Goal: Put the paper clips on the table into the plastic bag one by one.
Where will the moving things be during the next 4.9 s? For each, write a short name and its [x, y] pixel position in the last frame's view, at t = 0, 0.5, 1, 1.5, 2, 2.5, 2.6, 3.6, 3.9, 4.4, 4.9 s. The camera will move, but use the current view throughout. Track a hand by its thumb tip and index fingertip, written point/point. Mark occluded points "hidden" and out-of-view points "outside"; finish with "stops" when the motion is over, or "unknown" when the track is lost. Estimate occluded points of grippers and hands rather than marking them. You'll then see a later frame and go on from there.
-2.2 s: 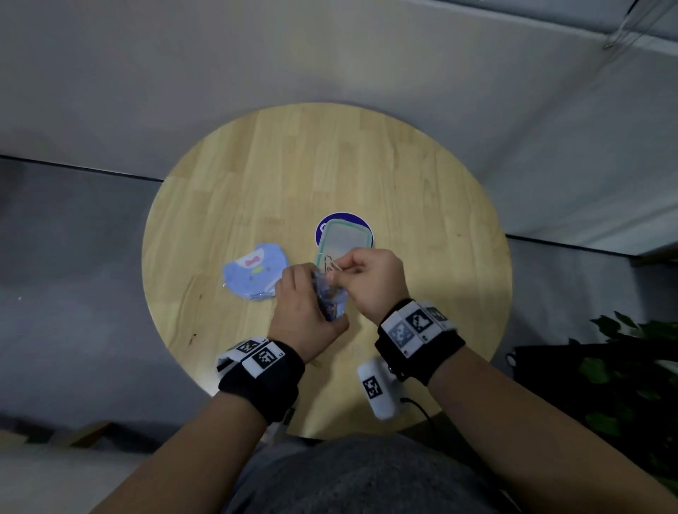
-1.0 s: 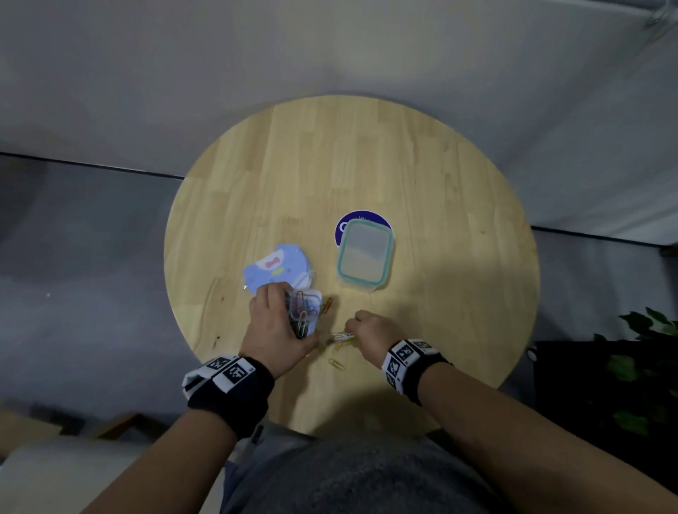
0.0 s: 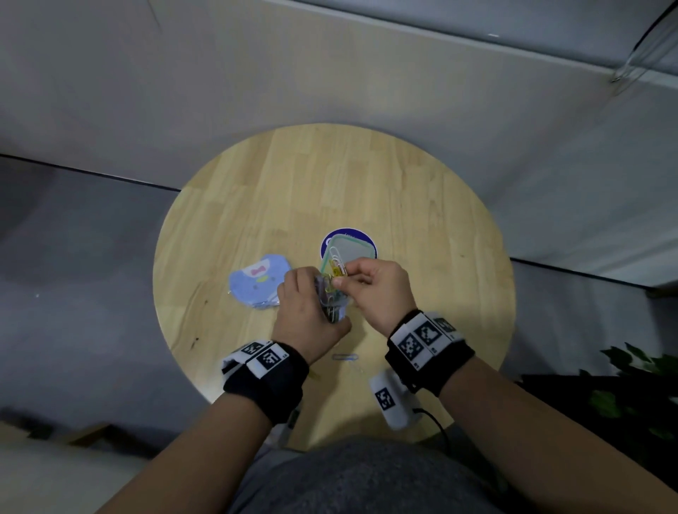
clear zip bag of paper clips: [333, 297] [337, 294] [333, 286] [344, 294] [344, 286] [340, 271] [339, 268] [348, 275] [352, 279] [356, 286] [352, 282]
left hand: [345, 320]/[320, 284] [354, 307]/[328, 279] [351, 294]/[324, 273] [345, 317]/[349, 291] [345, 310]/[345, 293] [332, 269]/[338, 260] [334, 267]/[340, 256] [346, 273]/[352, 253] [347, 277]/[353, 256] [355, 282]/[360, 261] [352, 276]/[354, 255]
right hand: [334, 279]/[339, 275] [335, 289]/[344, 291] [324, 288]/[337, 292] [347, 268]/[355, 284] [357, 241]/[341, 238] [351, 255]/[350, 237] [353, 251]/[349, 231] [358, 263]/[350, 252] [360, 270]/[342, 258] [368, 277]/[348, 267] [364, 269]/[348, 257]

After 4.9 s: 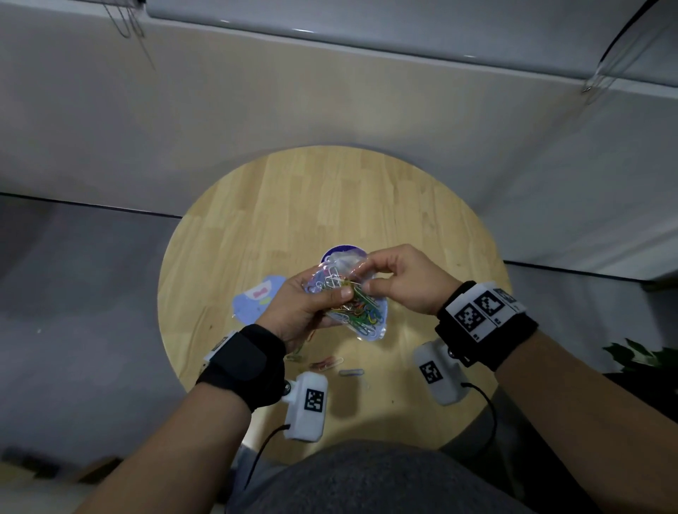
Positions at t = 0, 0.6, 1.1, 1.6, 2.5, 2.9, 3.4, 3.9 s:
clear zip bag of paper clips: [353, 300] [343, 290] [294, 317] [270, 343] [300, 356] [328, 336] [313, 329] [271, 344]
light blue paper clip: [351, 372] [351, 372] [351, 372] [351, 372] [351, 372] [351, 372] [351, 372] [337, 381]
dark green paper clip: hidden hidden hidden hidden [355, 366] [337, 292] hidden hidden
left hand: [352, 294]/[353, 273] [368, 320]/[324, 241] [312, 339]/[283, 294] [289, 365]/[261, 319] [311, 382]/[292, 334] [338, 361]/[316, 314] [333, 351]/[299, 307] [292, 365]/[257, 324]
right hand: [363, 287]/[348, 276] [346, 282]/[339, 284] [340, 285]/[340, 284] [321, 350]/[304, 342] [367, 366]/[365, 361] [340, 305]/[342, 303] [338, 298]/[335, 296] [349, 390]/[341, 376]

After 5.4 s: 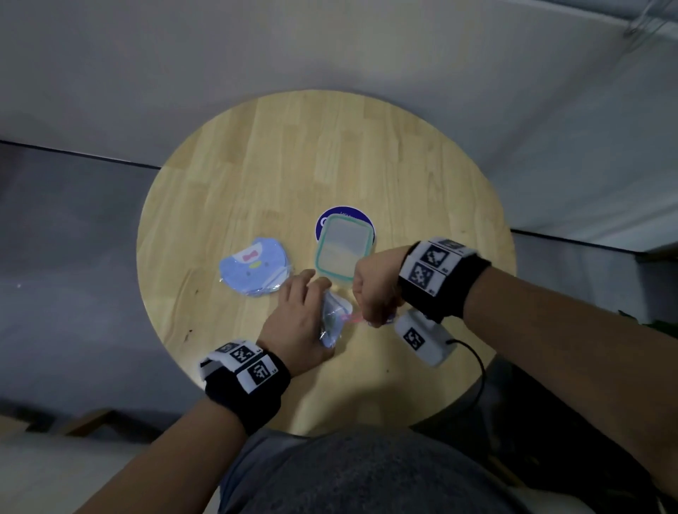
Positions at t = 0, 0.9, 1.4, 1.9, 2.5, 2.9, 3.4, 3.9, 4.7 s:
clear zip bag of paper clips: [334, 318] [328, 305] [333, 306] [338, 308] [278, 303] [249, 317] [258, 328] [247, 330] [234, 329]
light blue paper clip: hidden [356, 313] [376, 308] [365, 299] hidden hidden hidden hidden hidden
yellow paper clip: [312, 360] [312, 360] [312, 360] [312, 360] [312, 360] [312, 360] [316, 346] hidden hidden
left hand: [334, 331]/[325, 289] [343, 326]/[317, 282] [337, 325]/[317, 282] [348, 322]/[326, 277] [306, 326]/[265, 285] [279, 336]/[237, 299] [280, 351]/[246, 308] [267, 355]/[236, 307] [250, 353]/[224, 305]
right hand: [375, 322]/[373, 319] [347, 302]/[338, 295] [368, 288]/[349, 286] [353, 280]/[341, 285] [344, 302]/[337, 298] [309, 363]/[317, 334] [330, 347]/[324, 337] [310, 342]/[303, 336] [298, 336]/[298, 329]

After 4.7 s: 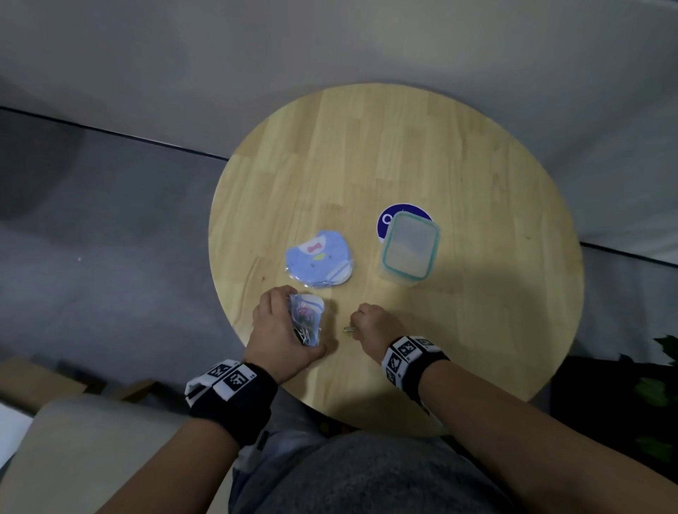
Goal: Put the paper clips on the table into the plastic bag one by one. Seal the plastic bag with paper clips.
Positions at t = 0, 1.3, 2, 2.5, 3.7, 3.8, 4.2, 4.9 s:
clear zip bag of paper clips: [307, 318] [380, 307] [448, 270] [460, 248] [552, 273] [550, 272] [557, 255] [558, 249]
olive green paper clip: [349, 330] [416, 281] hidden hidden hidden hidden hidden hidden
left hand: [323, 343]/[297, 294] [399, 335]/[368, 283] [470, 297]/[429, 238] [485, 279]/[446, 218] [558, 264]/[540, 242] [565, 256]/[542, 240] [563, 214]/[552, 216] [548, 209]/[544, 213]
right hand: [360, 330]/[358, 323] [397, 292]/[414, 295] [465, 256]/[452, 260] [488, 235]/[460, 235] [559, 235]/[575, 234] [569, 231]/[573, 228] [568, 222]/[584, 209] [566, 242]/[574, 199]

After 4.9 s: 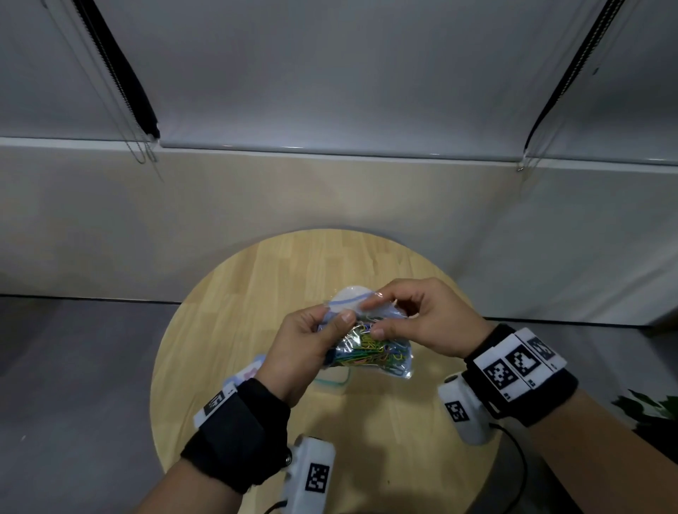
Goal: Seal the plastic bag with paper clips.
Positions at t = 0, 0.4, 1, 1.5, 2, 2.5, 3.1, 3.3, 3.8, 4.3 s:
clear zip bag of paper clips: [369, 340] [376, 345] [367, 342] [360, 351] [362, 352] [362, 355] [366, 357] stops
left hand: [352, 315]/[361, 316] [376, 324]/[375, 322] [365, 317]/[365, 314] [366, 327]/[357, 331] [364, 324]/[357, 327] [362, 326]/[359, 331] [362, 325]/[359, 334] [363, 326]/[358, 331] [362, 333]/[354, 342] [351, 332]/[347, 337]
right hand: [370, 334]/[363, 306] [376, 323]/[372, 328] [387, 317]/[390, 321] [375, 321]/[380, 329] [372, 320]/[378, 328] [370, 324]/[374, 332] [370, 325]/[373, 330] [374, 324]/[378, 331] [370, 333]/[375, 336] [373, 330]/[376, 333]

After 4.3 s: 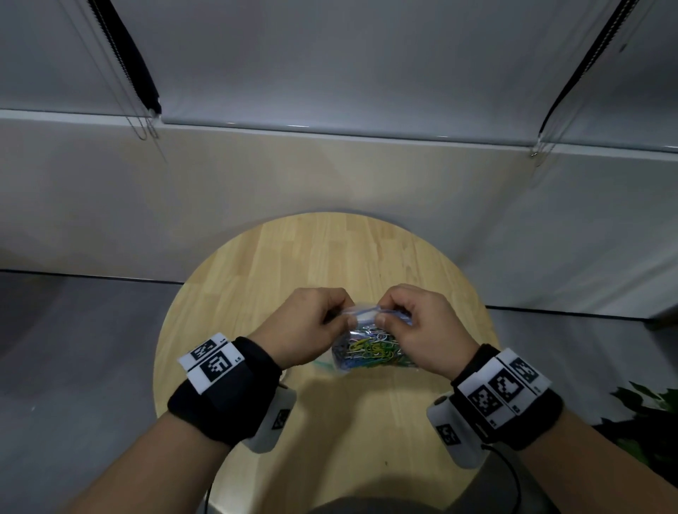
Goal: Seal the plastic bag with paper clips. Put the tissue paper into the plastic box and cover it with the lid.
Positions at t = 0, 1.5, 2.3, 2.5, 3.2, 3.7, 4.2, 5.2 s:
clear zip bag of paper clips: [370, 341] [404, 369] [380, 357] stops
blue tissue packet: [255, 356] [255, 356] [255, 356] [255, 356] [255, 356] [253, 356] [262, 363] [320, 410]
clear lid with teal rim: [332, 346] [332, 346] [331, 377] [328, 395] [314, 396] [311, 405] [313, 398] [340, 445]
clear plastic box: [332, 350] [332, 350] [333, 384] [331, 402] [320, 407] stops
left hand: [354, 317]/[350, 321] [326, 393]/[335, 351] [320, 384]/[308, 378] [323, 412]/[312, 409] [301, 407]/[288, 419] [275, 372]/[260, 378] [258, 371]/[245, 357] [310, 403]/[312, 393]
right hand: [377, 315]/[380, 318] [414, 383]/[421, 385] [349, 393]/[354, 388] [350, 409]/[348, 407] [348, 393]/[345, 381] [349, 415]/[363, 402] [367, 419]/[356, 396] [342, 405]/[334, 396]

